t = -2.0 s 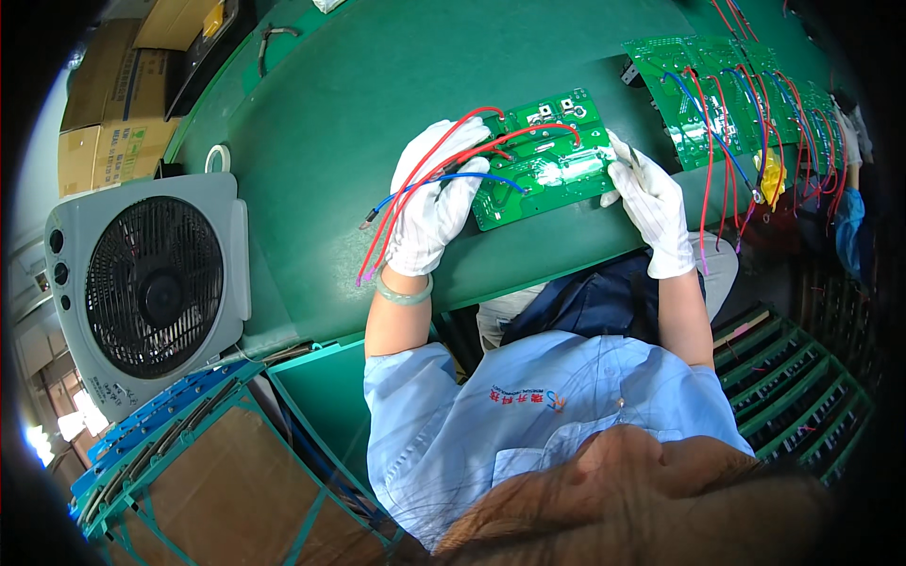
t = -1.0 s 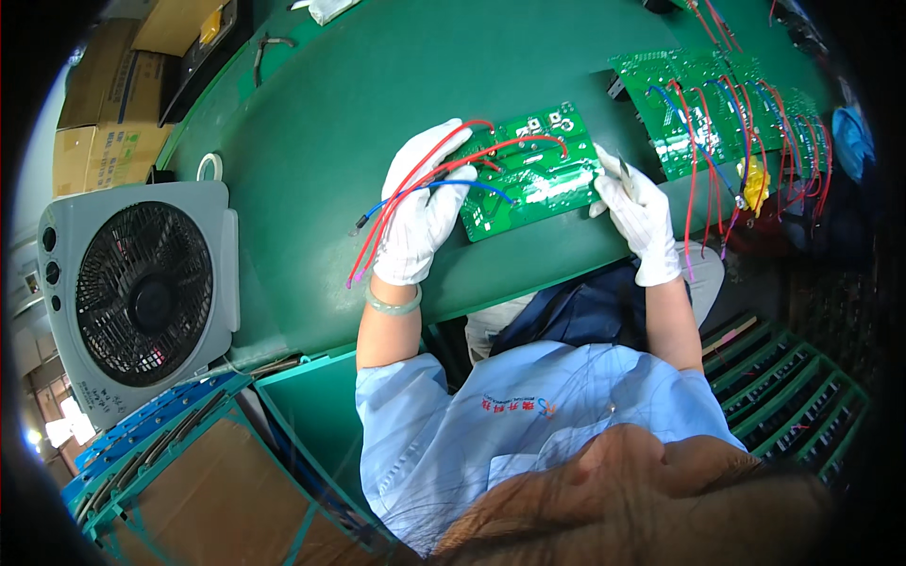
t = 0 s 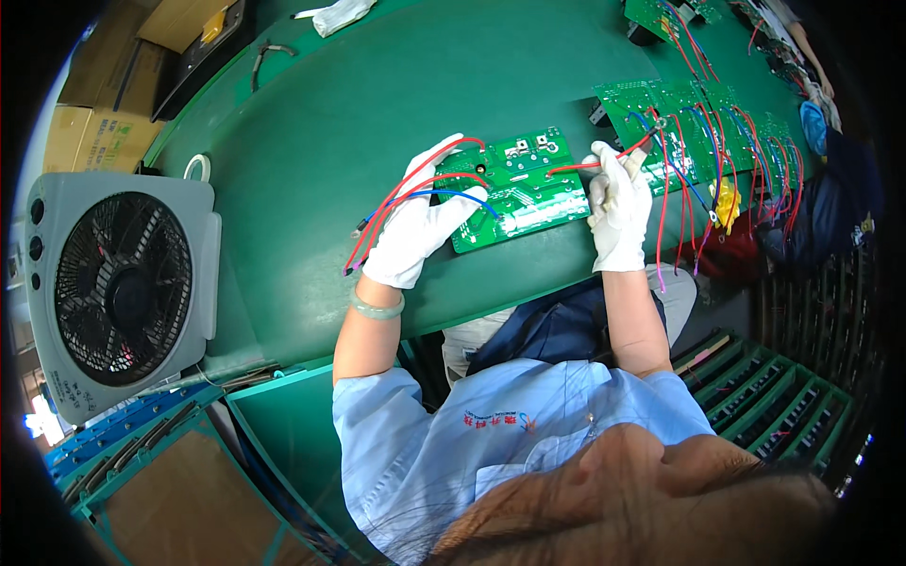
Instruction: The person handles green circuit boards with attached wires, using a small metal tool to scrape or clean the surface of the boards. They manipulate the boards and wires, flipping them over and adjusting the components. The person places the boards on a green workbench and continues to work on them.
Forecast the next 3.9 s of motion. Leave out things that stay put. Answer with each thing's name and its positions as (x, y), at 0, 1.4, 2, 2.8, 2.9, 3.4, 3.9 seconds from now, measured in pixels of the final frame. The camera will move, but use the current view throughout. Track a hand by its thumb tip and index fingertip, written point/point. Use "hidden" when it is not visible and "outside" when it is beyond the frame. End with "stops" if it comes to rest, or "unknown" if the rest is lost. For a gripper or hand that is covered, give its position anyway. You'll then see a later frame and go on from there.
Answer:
green circuit board with red and blue wires: (511, 190) (450, 187) (496, 172) (478, 201) (458, 185) (471, 181) (469, 178)
small flat metal scraper: (633, 164) (564, 171) hidden hidden hidden (547, 127) (549, 128)
left hand: (480, 199)/(459, 147) (409, 152)/(401, 151) (426, 169)/(430, 143) (424, 155)/(422, 145) (405, 154)/(400, 151) (425, 152)/(419, 148) (448, 134)/(440, 126)
right hand: (605, 151)/(598, 152) (533, 170)/(535, 167) (425, 219)/(402, 178) (466, 110)/(474, 101) (485, 89)/(487, 97) (534, 134)/(540, 149) (528, 131)/(535, 159)

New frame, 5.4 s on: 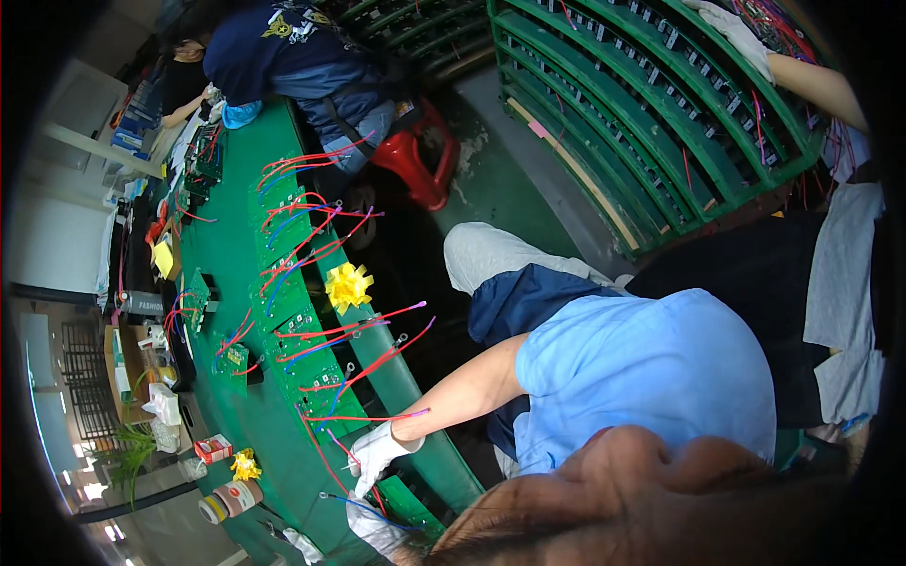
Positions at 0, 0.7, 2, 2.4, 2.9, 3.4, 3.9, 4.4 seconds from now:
green circuit board with red and blue wires: (401, 507) (407, 509) (408, 507) (401, 502) (407, 508) (409, 490) stops
small flat metal scraper: (350, 466) (353, 471) hidden (364, 454) (365, 450) (356, 440) (405, 405) (401, 424)
left hand: (361, 490)/(354, 489) (361, 481)/(354, 481) (361, 537)/(352, 538) (414, 519)/(402, 525) (427, 493)/(407, 500) (428, 543)/(413, 551) (400, 523)/(410, 513) (399, 528)/(412, 519)
right hand: (368, 496)/(369, 482) (368, 500)/(369, 484) (376, 484)/(370, 476) (370, 480)/(368, 469) (372, 475)/(367, 468) (376, 469)/(359, 461) (417, 425)/(395, 416) (412, 435)/(394, 430)

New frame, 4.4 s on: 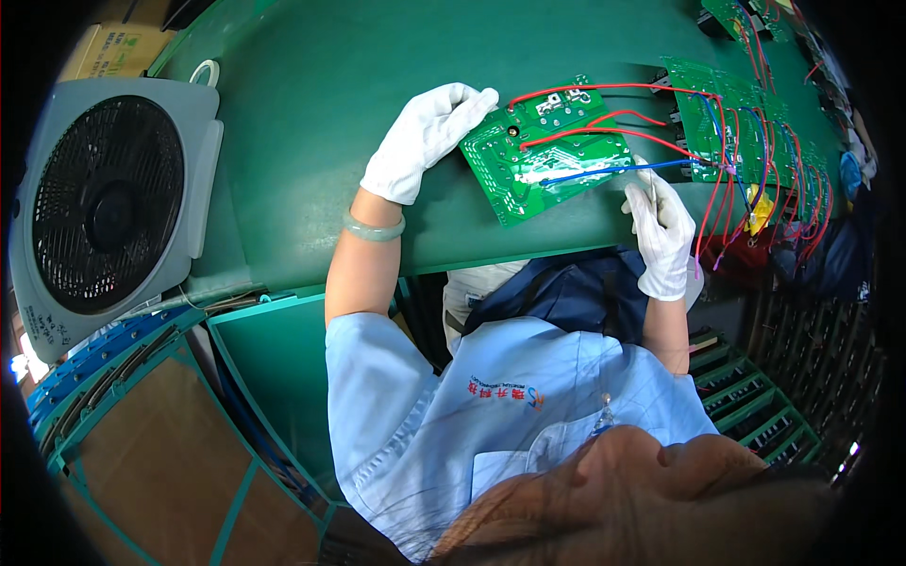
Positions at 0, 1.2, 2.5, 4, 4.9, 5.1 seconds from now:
small flat metal scraper: (650, 190) (642, 194) (637, 201) (623, 202) stops
left hand: (495, 99)/(488, 117) (464, 97)/(467, 108) (455, 165)/(479, 108) (467, 161)/(483, 111) (448, 118)/(489, 103) (445, 117)/(483, 103)
right hand: (629, 192)/(638, 169) (618, 194)/(625, 173) (609, 195)/(623, 176) (607, 202)/(619, 164) (605, 200)/(625, 160) (607, 201)/(627, 160)

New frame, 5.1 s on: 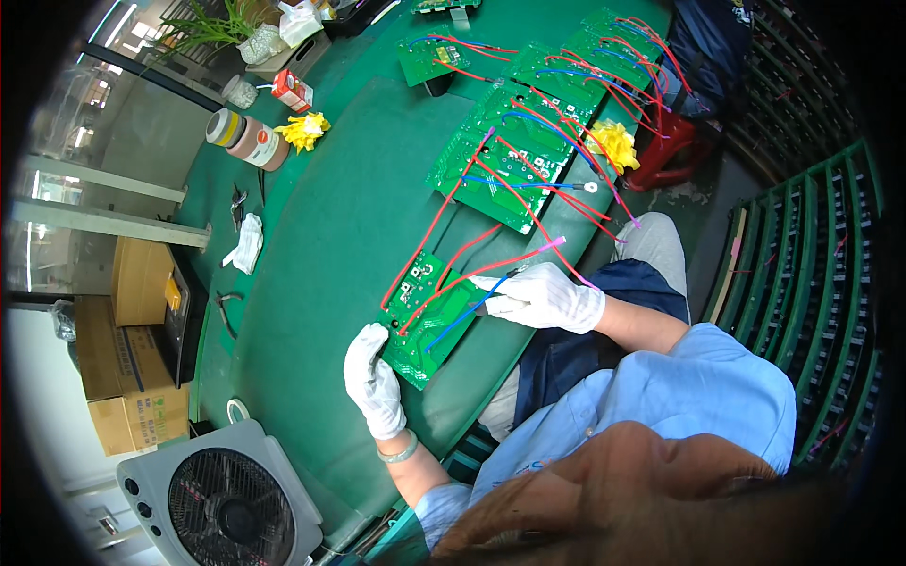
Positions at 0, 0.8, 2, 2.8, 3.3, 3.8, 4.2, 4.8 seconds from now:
small flat metal scraper: (510, 299) (509, 299) (510, 297) (509, 297) (509, 297) (506, 297) (507, 299) (474, 325)

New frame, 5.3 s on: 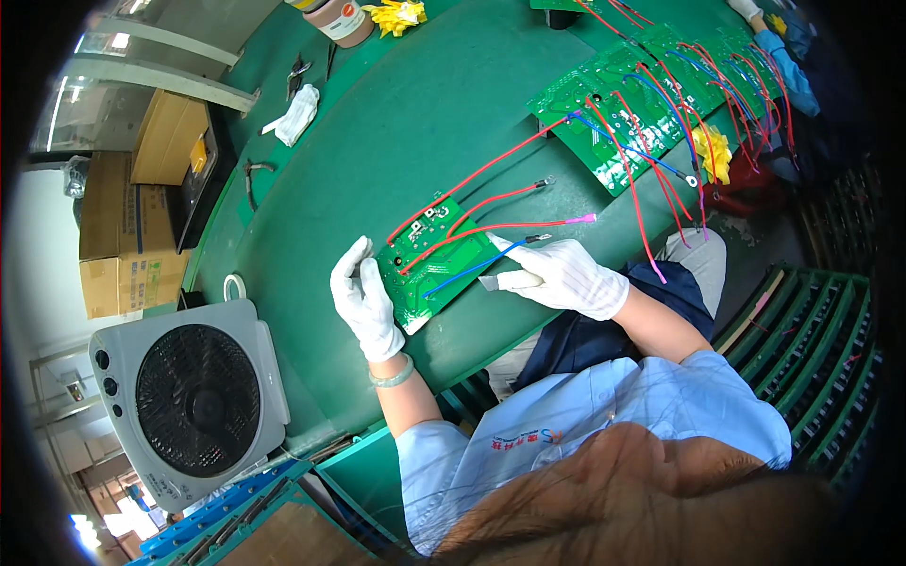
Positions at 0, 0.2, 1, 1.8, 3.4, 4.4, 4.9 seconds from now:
right hand: (513, 283)/(493, 239) (512, 278)/(492, 241) (516, 279)/(491, 250) (518, 279)/(486, 261) (519, 281)/(485, 282) (515, 282)/(485, 284) (515, 282)/(496, 259)

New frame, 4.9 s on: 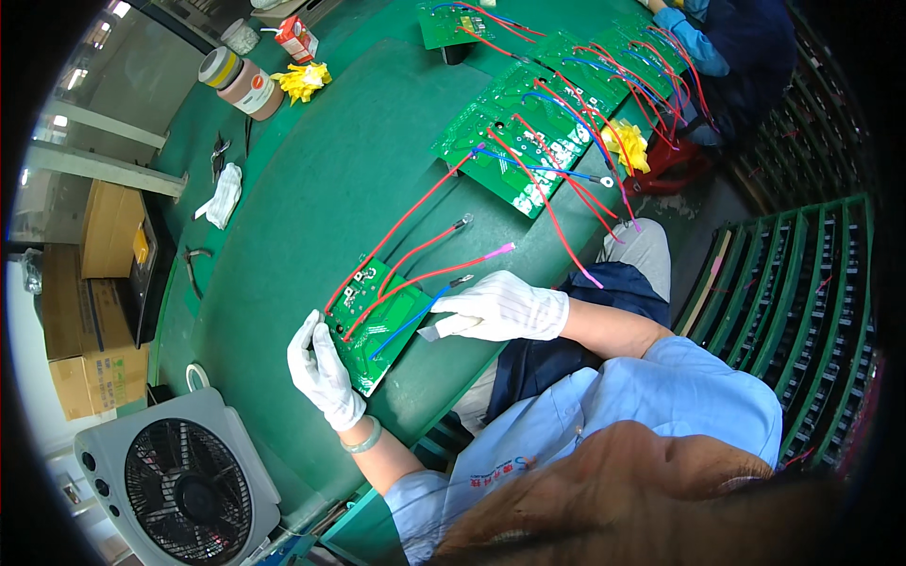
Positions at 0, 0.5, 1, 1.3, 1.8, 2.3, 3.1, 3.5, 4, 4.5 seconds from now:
right hand: (456, 324)/(432, 307) (457, 328)/(434, 306) (461, 333)/(436, 308) (455, 328)/(432, 311) (459, 328)/(435, 309) (455, 330)/(434, 313) (457, 324)/(427, 332) stops

